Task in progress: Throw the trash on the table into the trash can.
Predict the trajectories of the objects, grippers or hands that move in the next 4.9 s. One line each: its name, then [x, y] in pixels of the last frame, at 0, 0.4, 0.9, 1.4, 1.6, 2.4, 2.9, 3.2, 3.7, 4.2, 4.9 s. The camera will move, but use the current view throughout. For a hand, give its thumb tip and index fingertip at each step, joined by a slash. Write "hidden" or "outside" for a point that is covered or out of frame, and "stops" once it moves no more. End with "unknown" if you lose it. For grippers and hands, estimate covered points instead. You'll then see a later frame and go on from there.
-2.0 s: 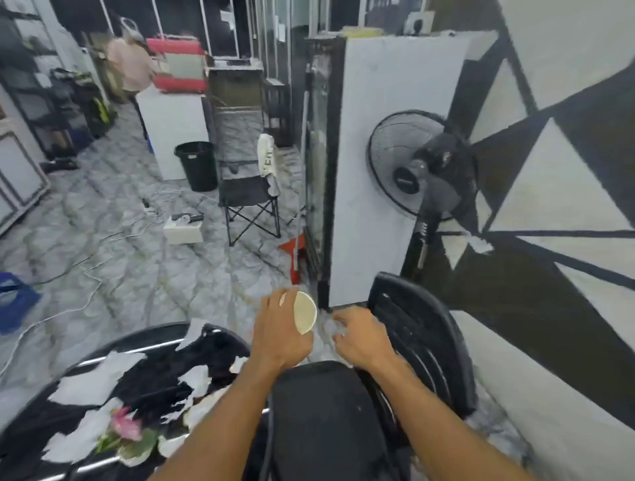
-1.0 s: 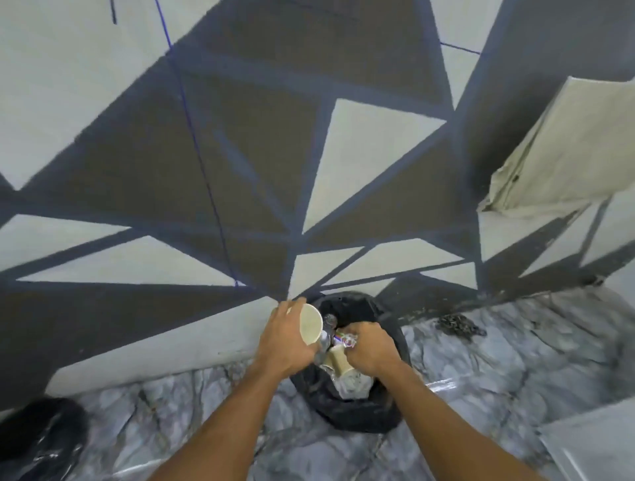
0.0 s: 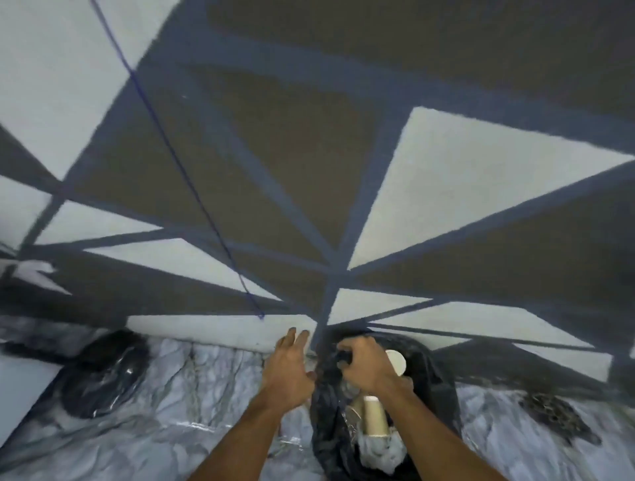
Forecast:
torn white tissue: outside outside outside outside hidden outside outside outside [314, 395] [384, 414] [367, 419]
white tissue scraps: hidden hidden hidden hidden hidden hidden hidden outside [334, 398] [415, 411] [393, 437]
left hand: [313, 369]/[305, 329] outside unknown
right hand: [343, 365]/[337, 353] outside unknown

